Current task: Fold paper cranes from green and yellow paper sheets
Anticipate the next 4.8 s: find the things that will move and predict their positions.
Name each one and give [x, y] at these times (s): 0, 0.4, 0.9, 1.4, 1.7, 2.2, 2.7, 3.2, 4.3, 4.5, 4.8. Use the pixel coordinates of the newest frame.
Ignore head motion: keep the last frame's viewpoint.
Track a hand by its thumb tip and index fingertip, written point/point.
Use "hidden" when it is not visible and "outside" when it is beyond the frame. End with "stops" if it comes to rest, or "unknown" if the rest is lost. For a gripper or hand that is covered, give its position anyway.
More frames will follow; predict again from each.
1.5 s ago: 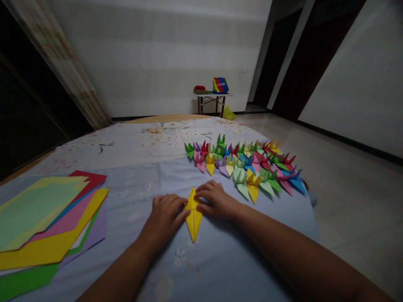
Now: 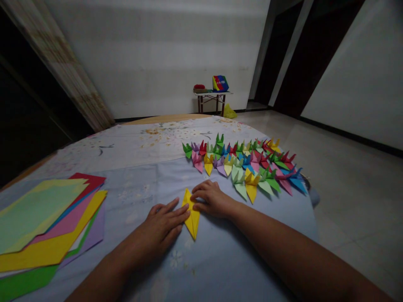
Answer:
left hand: [180, 228]/[193, 213] [178, 215]/[187, 204] [182, 217]/[191, 204] [184, 224]/[195, 211] [185, 223]/[195, 212] [187, 222]/[195, 213] [187, 224]/[195, 213] [187, 224]/[195, 213] [185, 224]/[193, 212] [183, 220]/[189, 208] [185, 220]/[190, 208]
right hand: [194, 208]/[191, 201] [193, 208]/[191, 202] [193, 208]/[191, 202] [192, 209]/[191, 203] [193, 208]/[188, 201] [192, 207]/[188, 196] [192, 208]/[184, 198] [191, 207]/[184, 196] [194, 206]/[187, 195] stops

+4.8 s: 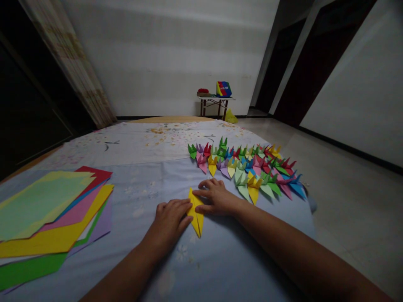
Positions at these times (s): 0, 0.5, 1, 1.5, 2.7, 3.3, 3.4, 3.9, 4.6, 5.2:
left hand: [190, 217]/[194, 206] [187, 216]/[193, 202] [185, 225]/[194, 216] [188, 226]/[196, 217] [181, 237]/[198, 225] [181, 244]/[198, 225] [180, 248]/[199, 227] [173, 258]/[198, 226] [198, 222]/[196, 208] [196, 222]/[195, 206]
right hand: [196, 211]/[192, 193] [198, 218]/[197, 215] [199, 218]/[195, 214] [198, 218]/[193, 214] [202, 219]/[196, 218] [202, 220]/[195, 219] [202, 220]/[196, 219] [202, 220]/[196, 218] [198, 201]/[194, 199] [197, 201]/[194, 193]

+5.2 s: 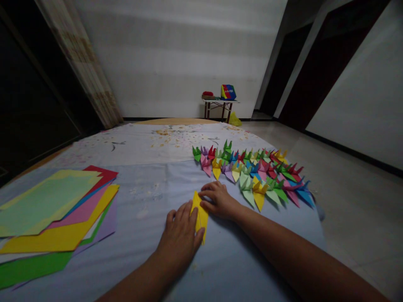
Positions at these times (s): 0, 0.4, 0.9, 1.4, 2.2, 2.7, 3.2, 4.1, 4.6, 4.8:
left hand: [200, 226]/[199, 209] [201, 227]/[200, 207] [203, 227]/[201, 208] [203, 227]/[201, 208] [203, 227]/[202, 208] [204, 227]/[203, 208] [204, 227]/[202, 209] outside/[213, 255] [197, 224]/[194, 217] [192, 222]/[192, 210]
right hand: [202, 204]/[198, 196] [201, 204]/[197, 196] [201, 204]/[196, 196] [201, 204]/[196, 195] [200, 199]/[195, 193] [198, 200]/[193, 195] [200, 203]/[194, 197] [200, 203]/[194, 196] [204, 197]/[206, 197] [207, 198]/[205, 195]

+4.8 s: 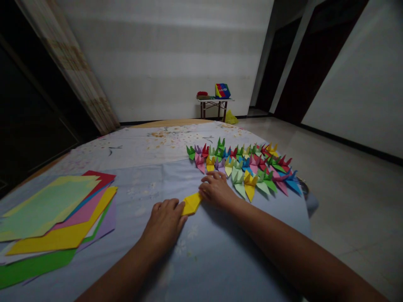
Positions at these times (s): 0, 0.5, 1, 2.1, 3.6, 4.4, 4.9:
left hand: [186, 216]/[187, 205] [186, 217]/[187, 206] [181, 209]/[187, 203] [189, 212]/[191, 212] [186, 208]/[185, 212] [184, 208]/[184, 206] [182, 209]/[183, 206]
right hand: [200, 193]/[199, 190] [192, 203]/[187, 199] [194, 202]/[188, 196] [193, 210]/[192, 208] [194, 206]/[197, 205] [193, 205]/[197, 203] [200, 202]/[202, 201]

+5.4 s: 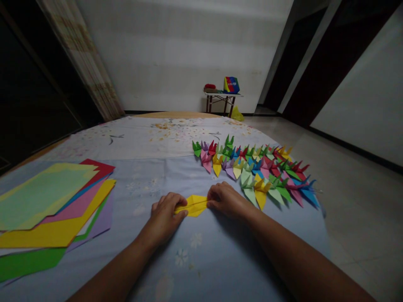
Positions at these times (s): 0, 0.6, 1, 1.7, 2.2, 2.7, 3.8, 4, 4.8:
left hand: [184, 211]/[187, 206] [197, 217]/[197, 221] [180, 211]/[188, 201] [188, 215]/[192, 212] [189, 214]/[192, 213] [190, 213]/[194, 212] [188, 210]/[192, 209] [187, 215]/[195, 211] [183, 224]/[195, 212]
right hand: [208, 204]/[209, 201] [198, 211]/[194, 196] [188, 233]/[193, 206] [205, 209]/[191, 202] [195, 214]/[196, 211] [195, 212]/[193, 210] [196, 206]/[199, 206] [196, 205]/[199, 205] [200, 203]/[203, 201]

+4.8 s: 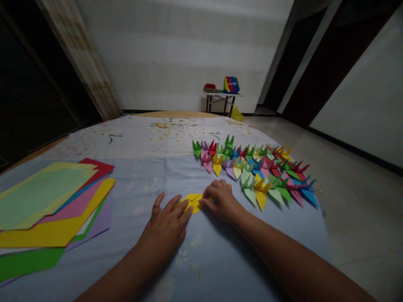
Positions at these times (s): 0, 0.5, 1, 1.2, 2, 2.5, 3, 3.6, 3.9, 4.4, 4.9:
left hand: [183, 223]/[196, 212] [176, 227]/[188, 215] [192, 223]/[194, 221] [192, 223]/[193, 223] [187, 205]/[187, 205] [187, 213]/[190, 216] [188, 216]/[192, 217] [189, 216]/[192, 217] [190, 216]/[189, 218] [189, 211]/[187, 216] [188, 212]/[189, 214]
right hand: [200, 202]/[204, 200] [202, 204]/[205, 202] [203, 204]/[206, 201] [203, 195]/[205, 194] [199, 205]/[198, 196] [202, 211]/[198, 210] [200, 211]/[196, 212] [196, 218]/[196, 215] [194, 212]/[197, 210] [195, 208]/[199, 208] [195, 208]/[198, 206]

